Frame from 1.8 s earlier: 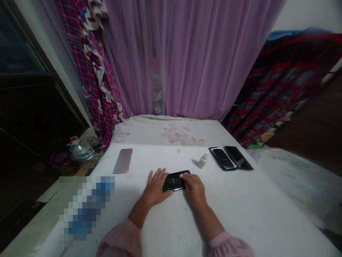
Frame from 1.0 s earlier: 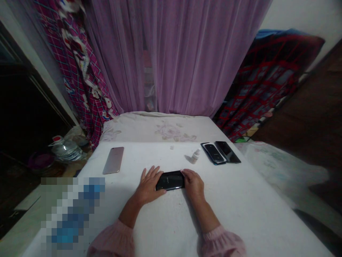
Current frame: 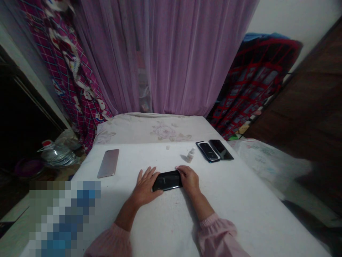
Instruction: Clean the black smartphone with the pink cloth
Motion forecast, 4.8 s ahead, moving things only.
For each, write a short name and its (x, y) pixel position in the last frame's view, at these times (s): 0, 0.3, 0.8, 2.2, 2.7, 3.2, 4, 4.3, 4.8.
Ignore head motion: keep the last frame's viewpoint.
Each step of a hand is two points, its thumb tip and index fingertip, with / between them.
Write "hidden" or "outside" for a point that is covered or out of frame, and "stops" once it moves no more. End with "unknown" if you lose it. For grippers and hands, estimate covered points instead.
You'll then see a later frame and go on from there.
pink cloth: (177, 168) (173, 171) hidden (163, 176) (153, 187) (170, 183) (179, 172) (172, 170) (175, 172)
left hand: (160, 191)/(159, 174) (160, 191)/(159, 174) (160, 191)/(159, 174) (156, 192)/(157, 172) (153, 189)/(155, 172) (153, 190)/(155, 171) (164, 188)/(163, 172) stops
right hand: (180, 170)/(176, 169) (177, 171)/(171, 173) (168, 173)/(162, 175) (167, 177)/(160, 178) (155, 189)/(149, 191) (172, 187)/(168, 186) (182, 176)/(177, 172) (174, 172)/(169, 170) (180, 176)/(173, 174)

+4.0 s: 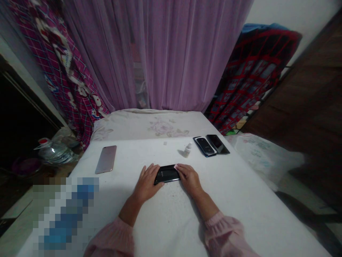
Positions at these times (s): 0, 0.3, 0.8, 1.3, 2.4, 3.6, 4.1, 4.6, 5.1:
pink cloth: (176, 167) (169, 165) (172, 167) (167, 169) (176, 174) (171, 172) (184, 172) (184, 173) (180, 167)
right hand: (178, 170)/(174, 167) (171, 167)/(166, 165) (177, 171)/(170, 169) (170, 173)/(163, 171) (173, 191)/(171, 178) (167, 188)/(166, 176) (183, 181)/(182, 172) (183, 184)/(181, 173) (180, 173)/(178, 165)

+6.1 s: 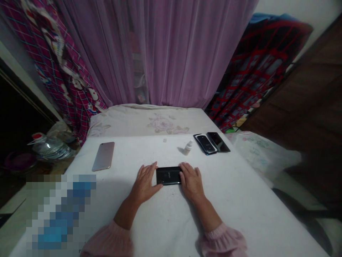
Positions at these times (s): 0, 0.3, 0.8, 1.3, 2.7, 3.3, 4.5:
pink cloth: (181, 166) (175, 171) (169, 169) (174, 167) (183, 170) (184, 170) (186, 176)
right hand: (182, 172)/(179, 165) (173, 187)/(170, 174) (168, 183)/(165, 171) (172, 179)/(169, 168) (184, 181)/(179, 171) (184, 184)/(179, 173) (186, 190)/(184, 177)

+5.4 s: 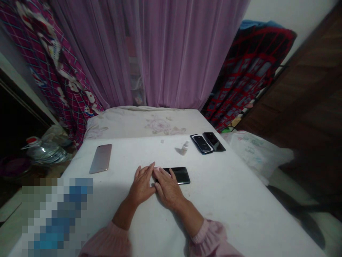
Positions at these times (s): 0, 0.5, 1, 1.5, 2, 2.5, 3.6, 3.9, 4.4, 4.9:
black smartphone: (173, 176) (171, 177) (173, 176) (171, 177) (173, 175) (171, 177) (168, 178) (168, 179) (169, 182) (182, 177)
pink cloth: (157, 170) (182, 170) (161, 172) (177, 169) (159, 171) (182, 171) (179, 168) (175, 168) (170, 172) (156, 174)
left hand: (152, 185)/(154, 163) (156, 185)/(156, 163) (156, 184)/(155, 162) (156, 184)/(156, 163) (155, 184)/(155, 162) (156, 185)/(155, 163) (156, 188)/(161, 178) (163, 192)/(163, 180) (163, 195)/(163, 183) (165, 198)/(165, 185)
right hand: (157, 184)/(153, 170) (180, 185)/(176, 172) (159, 190)/(156, 177) (175, 181)/(174, 169) (156, 187)/(153, 174) (179, 184)/(177, 172) (178, 176)/(177, 168) (175, 173)/(172, 167) (175, 173)/(172, 169) (160, 177)/(155, 173)

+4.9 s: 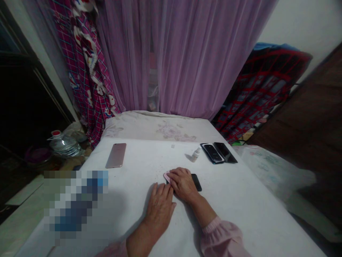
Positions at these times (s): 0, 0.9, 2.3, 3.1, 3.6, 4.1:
black smartphone: (193, 182) (181, 183) (180, 184) (182, 182) (180, 185) (183, 185)
pink cloth: (167, 176) (193, 180) (196, 194) (211, 185) (195, 180) (206, 180)
left hand: (175, 201)/(175, 188) (173, 191)/(173, 177) (187, 203)/(184, 192) (181, 190)/(174, 177) (180, 194)/(182, 184) (180, 194)/(182, 186)
right hand: (171, 179)/(166, 175) (199, 184)/(194, 182) (197, 195)/(192, 194) (209, 180)/(208, 179) (196, 178)/(192, 179) (207, 174)/(203, 175)

